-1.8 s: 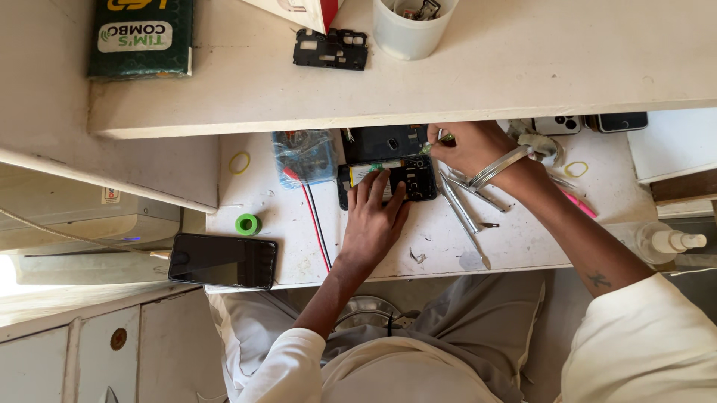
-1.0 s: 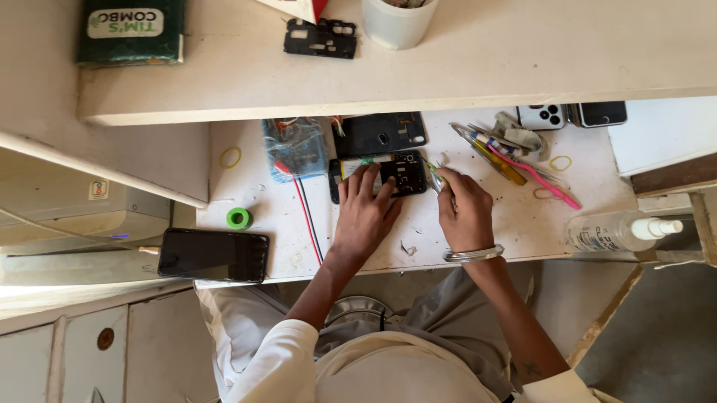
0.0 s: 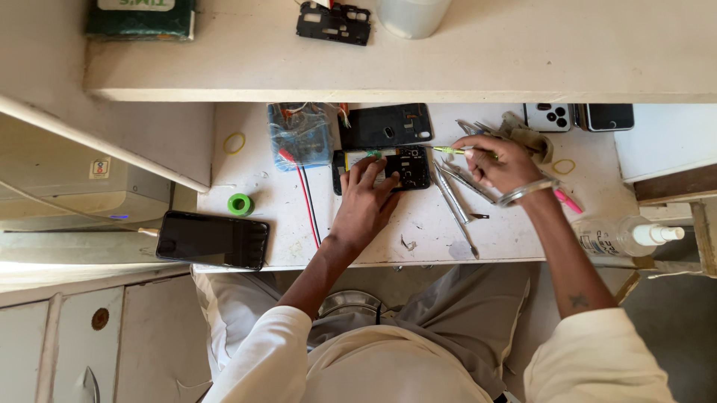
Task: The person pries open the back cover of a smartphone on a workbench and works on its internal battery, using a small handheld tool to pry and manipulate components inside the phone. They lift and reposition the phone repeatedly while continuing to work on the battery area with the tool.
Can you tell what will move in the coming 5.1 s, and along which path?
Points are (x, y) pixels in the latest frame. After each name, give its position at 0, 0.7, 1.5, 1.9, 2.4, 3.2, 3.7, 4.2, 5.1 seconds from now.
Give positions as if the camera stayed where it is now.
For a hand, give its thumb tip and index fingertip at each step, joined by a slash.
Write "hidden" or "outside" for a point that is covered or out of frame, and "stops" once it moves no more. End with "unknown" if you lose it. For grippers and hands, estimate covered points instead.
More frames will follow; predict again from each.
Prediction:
opened black smartphone with exposed battery: (381, 170) (380, 170) (379, 171) (382, 172) (386, 181) (392, 300) (388, 311) stops
lime-green precision screwdriver: (458, 151) (460, 150) (451, 151) (487, 250) (503, 225) (435, 268) (418, 261) (412, 260) (409, 262)
left hand: (399, 196)/(395, 177) (398, 195)/(396, 176) (398, 195)/(396, 175) (402, 196)/(388, 136) (388, 214)/(379, 149) (415, 327)/(369, 267) (403, 321)/(369, 283) (388, 302)/(372, 289) (370, 293)/(375, 287)
right hand: (469, 155)/(453, 150) (471, 150)/(456, 151) (459, 151)/(445, 152) (492, 262)/(488, 246) (509, 242)/(511, 222) (443, 280)/(433, 279) (439, 280)/(427, 278) (435, 279)/(424, 278) (431, 279)/(422, 279)

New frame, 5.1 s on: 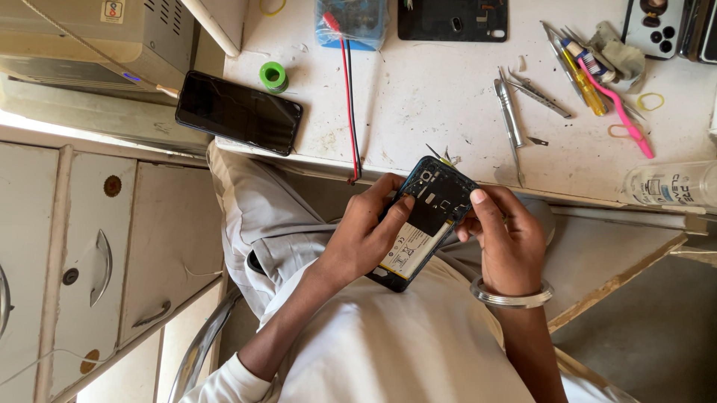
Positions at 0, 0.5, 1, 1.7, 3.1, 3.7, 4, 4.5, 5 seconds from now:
opened black smartphone with exposed battery: (421, 223) (421, 222) (420, 223) (419, 212) (379, 77) (408, 172) (409, 182) (412, 189) (419, 200)
lime-green precision screwdriver: (457, 172) (456, 171) (455, 171) (486, 173) (505, 179) (493, 181) (493, 179) (498, 167) (498, 166)
left hand: (410, 196)/(414, 194) (407, 197)/(413, 193) (409, 200)/(412, 194) (408, 187)/(409, 187) (386, 77)/(395, 65) (409, 168)/(420, 143) (407, 183)/(421, 154) (408, 190)/(420, 164) (418, 187)/(427, 167)
right hand: (480, 193)/(467, 194) (479, 194)/(466, 192) (478, 194)/(465, 193) (495, 189)/(482, 185) (511, 203)/(502, 186) (498, 200)/(498, 180) (499, 202)/(497, 186) (509, 194)/(511, 166) (503, 197)/(505, 169)

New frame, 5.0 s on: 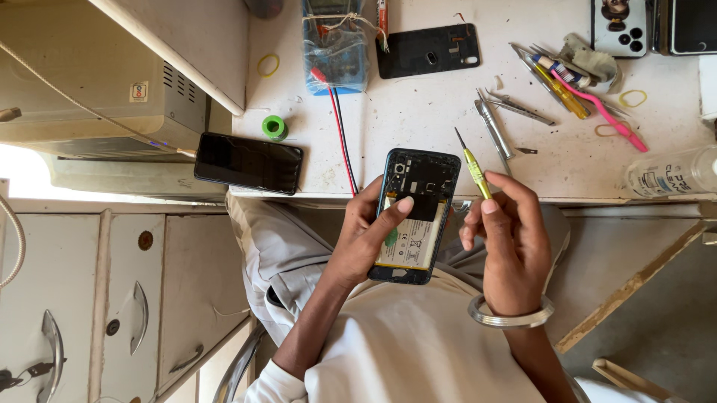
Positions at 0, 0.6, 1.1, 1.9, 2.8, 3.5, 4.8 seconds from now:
opened black smartphone with exposed battery: (412, 216) (412, 214) (399, 212) (383, 227) (376, 250) stops
lime-green precision screwdriver: (479, 177) (466, 207) (461, 212) (448, 224) (434, 243) stops
left hand: (409, 204)/(417, 186) (410, 204)/(415, 190) (402, 207)/(405, 184) (382, 231)/(390, 204) (376, 254)/(380, 230) (379, 255)/(380, 245) (380, 255)/(381, 242)
right hand: (488, 205)/(487, 179) (475, 221)/(474, 200) (465, 225)/(454, 216) (450, 224)/(451, 238) (431, 246)/(436, 267) (437, 234)/(440, 244) (416, 250)/(428, 236)

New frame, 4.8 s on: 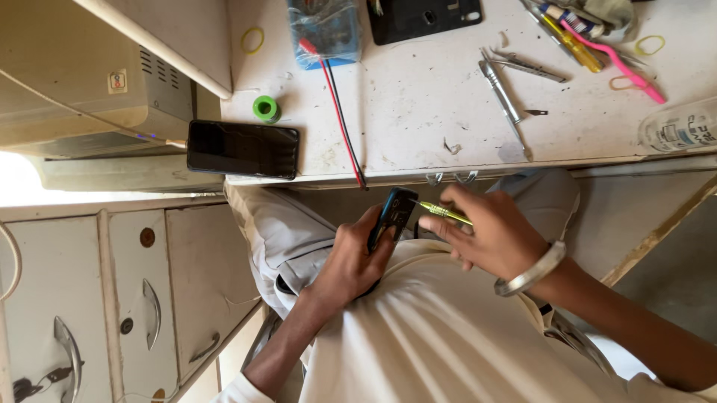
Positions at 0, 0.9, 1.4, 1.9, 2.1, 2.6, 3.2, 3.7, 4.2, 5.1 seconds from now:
opened black smartphone with exposed battery: (385, 233) (391, 233) (393, 233) (391, 232) (395, 234) (391, 234) (386, 230) (391, 220) (400, 226) (405, 238)
lime-green precision screwdriver: (448, 214) (444, 215) (447, 217) (449, 218) (448, 219) (446, 216) (446, 190) (455, 175) (452, 155) (460, 184)
left hand: (391, 233)/(390, 219) (393, 237)/(391, 220) (396, 237)/(396, 215) (395, 234)/(395, 212) (400, 235)/(399, 216) (394, 234)/(395, 212) (389, 221)/(390, 211) (394, 204)/(398, 197) (401, 211)/(409, 198) (407, 223)/(417, 206)
right hand: (428, 225)/(439, 210) (435, 209)/(455, 237) (441, 212)/(457, 229) (435, 225)/(449, 207) (451, 221)/(452, 224) (438, 211)/(446, 210) (441, 195)/(446, 173) (434, 159)/(464, 146) (460, 148)/(481, 137) (465, 199)/(479, 182)

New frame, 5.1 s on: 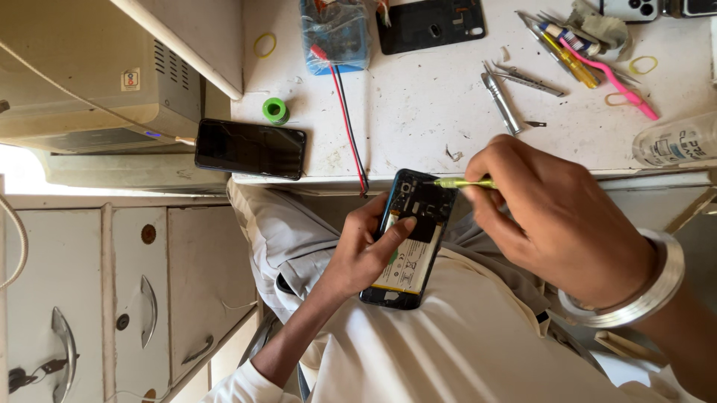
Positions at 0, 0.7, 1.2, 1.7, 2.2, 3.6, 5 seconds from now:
opened black smartphone with exposed battery: (408, 238) (414, 244) (413, 242) (408, 240) (410, 242) (412, 243) (404, 222)
lime-green precision screwdriver: (465, 182) (469, 197) (464, 194) (465, 189) (471, 185) (472, 194) (478, 173)
left hand: (411, 224)/(420, 208) (420, 230)/(427, 216) (418, 228)/(425, 214) (414, 222)/(419, 212) (419, 226)/(423, 214) (422, 228)/(424, 218) (413, 202)/(411, 195)
right hand: (468, 197)/(483, 180) (484, 213)/(496, 206) (478, 203)/(501, 198) (466, 216)/(470, 187) (465, 205)/(466, 173) (484, 213)/(487, 200) (474, 188)/(484, 176)

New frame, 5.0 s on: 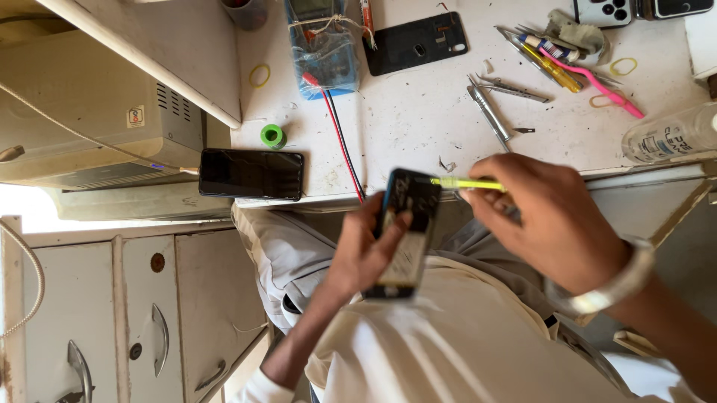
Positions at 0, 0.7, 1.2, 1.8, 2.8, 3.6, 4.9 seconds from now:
opened black smartphone with exposed battery: (402, 234) (387, 181) (391, 182) stops
lime-green precision screwdriver: (467, 184) (450, 151) (449, 150) (454, 156) (452, 156) (451, 152) (440, 148)
left hand: (410, 214)/(408, 207) (397, 158)/(390, 164) (400, 162)/(389, 165) stops
right hand: (465, 198)/(473, 186) (445, 147)/(453, 156) (447, 145)/(456, 167) (463, 149)/(460, 173) (456, 157)/(456, 168) (448, 160)/(455, 146) (446, 160)/(441, 148)

